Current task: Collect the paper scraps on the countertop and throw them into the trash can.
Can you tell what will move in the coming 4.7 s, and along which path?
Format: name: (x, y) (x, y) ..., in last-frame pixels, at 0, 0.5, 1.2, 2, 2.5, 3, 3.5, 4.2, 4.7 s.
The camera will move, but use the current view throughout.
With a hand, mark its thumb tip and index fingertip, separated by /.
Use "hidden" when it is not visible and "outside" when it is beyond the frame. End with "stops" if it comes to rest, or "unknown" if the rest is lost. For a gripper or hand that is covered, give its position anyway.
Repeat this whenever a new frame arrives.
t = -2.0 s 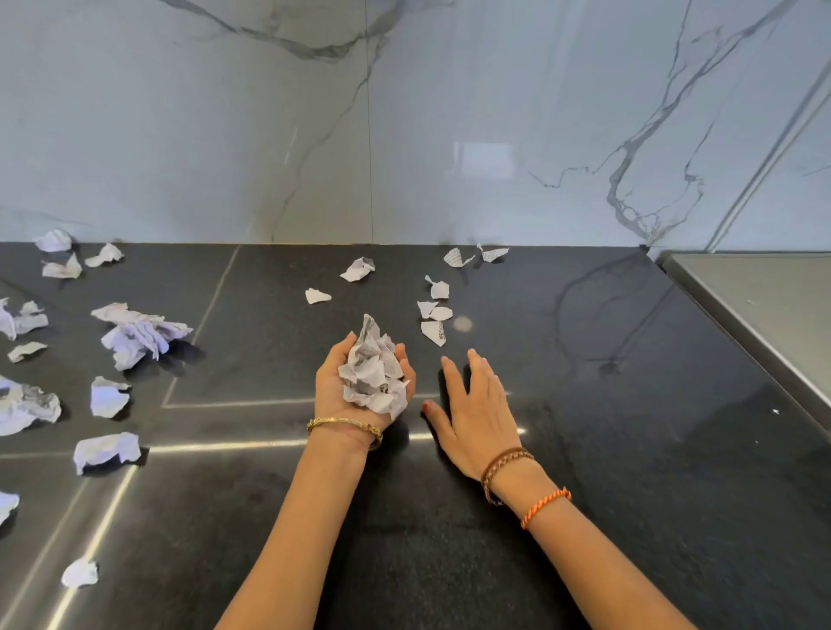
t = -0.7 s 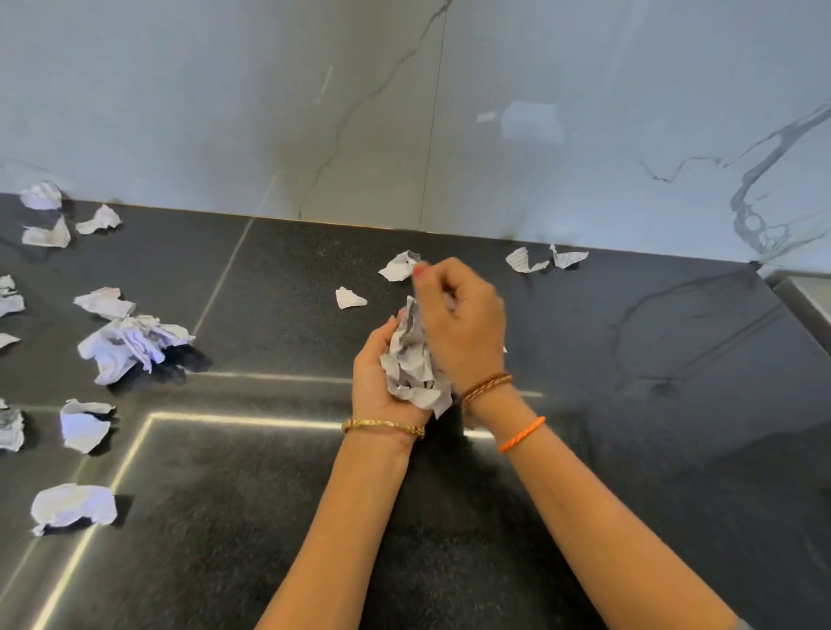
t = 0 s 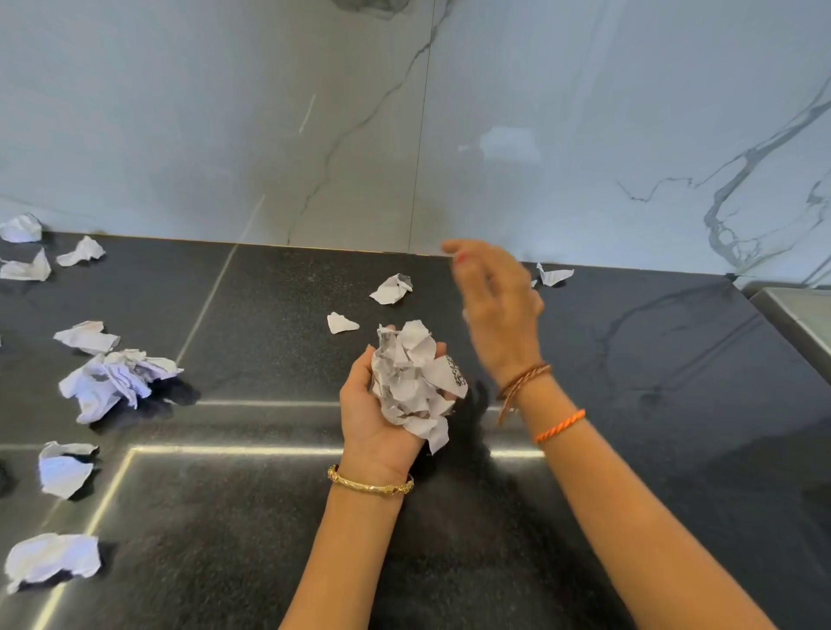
bunch of crumpled paper scraps: (414, 381) (364, 368) (329, 359) (285, 367) (307, 439) outside outside hidden hidden
small white paper scraps: (552, 275) (515, 270) (440, 390) (362, 329) (435, 459) hidden hidden hidden hidden
left hand: (385, 338)/(416, 325) (339, 339)/(360, 316) (304, 329)/(324, 312) (254, 338)/(274, 314) (253, 413)/(291, 384) outside/(366, 624) outside unknown
right hand: (455, 247)/(435, 240) (486, 259)/(499, 260) (395, 420)/(403, 380) (339, 314)/(358, 314) (427, 390)/(438, 430) (397, 594)/outside outside unknown

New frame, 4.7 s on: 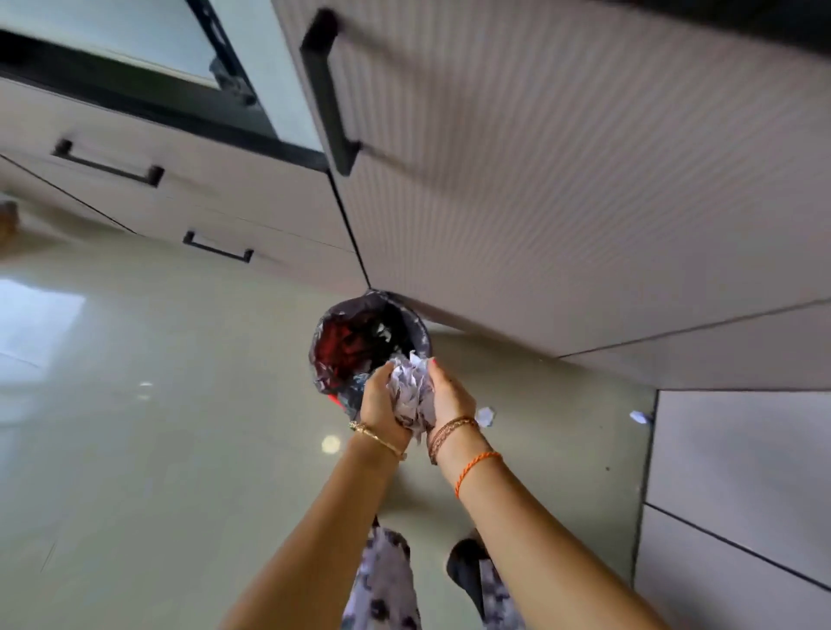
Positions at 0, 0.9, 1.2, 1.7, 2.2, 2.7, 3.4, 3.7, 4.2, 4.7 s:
bunch of crumpled paper scraps: (410, 391) (384, 361) (384, 361) hidden hidden hidden hidden hidden hidden hidden
left hand: (397, 366)/(427, 374) (376, 337)/(387, 344) (534, 383)/(547, 393) unknown
right hand: (418, 359)/(410, 375) (475, 316)/(461, 352) (746, 397)/(720, 462) unknown

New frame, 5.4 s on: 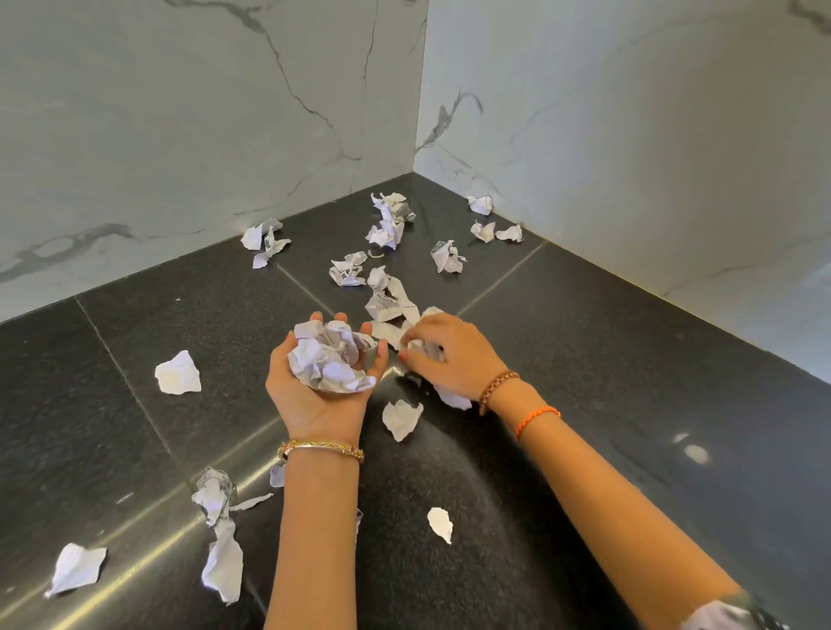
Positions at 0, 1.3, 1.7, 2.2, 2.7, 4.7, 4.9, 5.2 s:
bunch of lavender-white paper scraps: (331, 356) (406, 373) (394, 366) (404, 374) (380, 408) hidden outside (56, 514)
several torn paper scraps: (278, 473) (278, 473) (278, 473) (278, 473) (278, 473) hidden hidden (173, 585)
left hand: (304, 329)/(324, 303) (389, 328)/(419, 311) (384, 339)/(415, 316) (410, 338)/(429, 326) (364, 372)/(391, 347) unknown
right hand: (398, 351)/(402, 344) (405, 331)/(415, 347) (408, 313)/(386, 289) (405, 337)/(411, 287) (492, 335)/(473, 315) (28, 557)/(73, 501) (90, 563)/(114, 571) (201, 552)/(223, 604)

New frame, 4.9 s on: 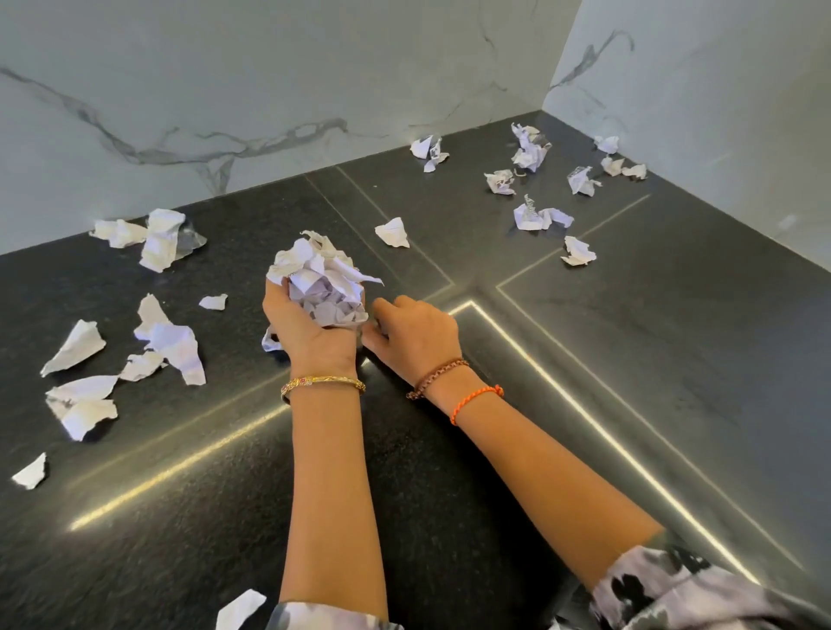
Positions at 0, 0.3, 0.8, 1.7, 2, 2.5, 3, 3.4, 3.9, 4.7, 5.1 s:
bunch of lavender-white paper scraps: (322, 279) (384, 278) (593, 360) outside hidden outside outside outside outside hidden hidden
several torn paper scraps: hidden (445, 332) (678, 378) hidden hidden hidden hidden hidden hidden hidden hidden
left hand: (299, 272)/(320, 262) (362, 263)/(383, 255) (560, 320)/(599, 311) outside unknown
right hand: (366, 330)/(384, 335) (447, 328)/(460, 360) (672, 317)/(711, 365) outside unknown

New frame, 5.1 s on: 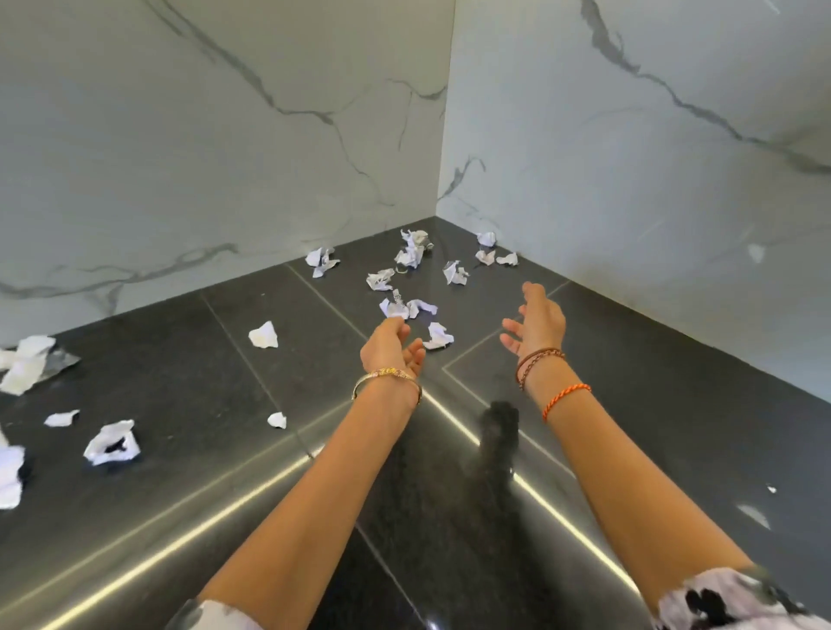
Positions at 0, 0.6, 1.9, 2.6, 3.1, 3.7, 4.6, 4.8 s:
handful of torn white paper: hidden hidden (419, 295) (387, 301) (423, 265) (396, 291) (353, 283) (338, 283)
crumpled clump of paper scraps: (413, 248) (413, 248) (413, 248) (413, 248) (413, 248) (413, 248) (413, 248) (395, 259)
left hand: (406, 324)/(407, 324) (378, 281)/(376, 272) (354, 275)/(357, 271) (333, 276)/(337, 272) (380, 272)/(398, 270) (394, 272)/(416, 261) (334, 265)/(344, 258) (320, 267)/(330, 261)
right hand: (525, 286)/(521, 297) (488, 257)/(503, 249) (423, 281)/(414, 276) (369, 304)/(380, 300) (409, 247)/(410, 264) (399, 272)/(375, 262) (419, 215)/(426, 223) (380, 229)/(386, 247)

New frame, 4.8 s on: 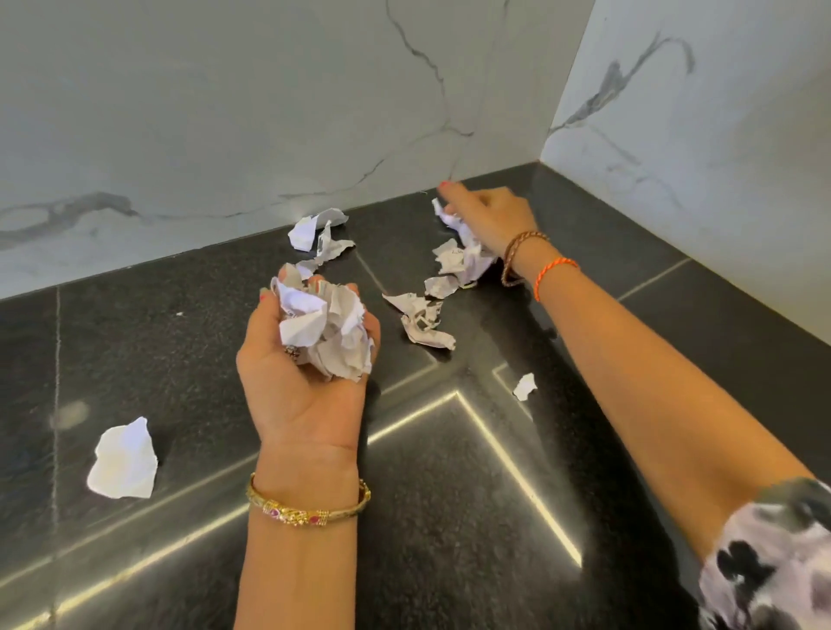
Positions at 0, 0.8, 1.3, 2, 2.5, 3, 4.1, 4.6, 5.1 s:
handful of torn white paper: (325, 325) (330, 332) (389, 443) (378, 482) (179, 406) (146, 367) (210, 393) hidden hidden
crumpled clump of paper scraps: (460, 247) (413, 372) hidden hidden hidden hidden hidden hidden hidden
folded white paper scraps: (319, 239) (319, 239) (319, 239) (319, 239) (319, 239) (319, 239) (377, 327) hidden hidden
left hand: (284, 280)/(307, 273) (285, 280)/(297, 270) (376, 375)/(428, 394) (378, 397)/(413, 377) (178, 349)/(149, 324) (128, 320)/(142, 285) (199, 341)/(177, 309) unknown
right hand: (439, 183)/(445, 217) (410, 383)/(427, 400) (380, 407)/(368, 366) (370, 416)/(380, 337) (387, 381)/(441, 325) (383, 245)/(418, 208) (382, 282)/(382, 321) unknown

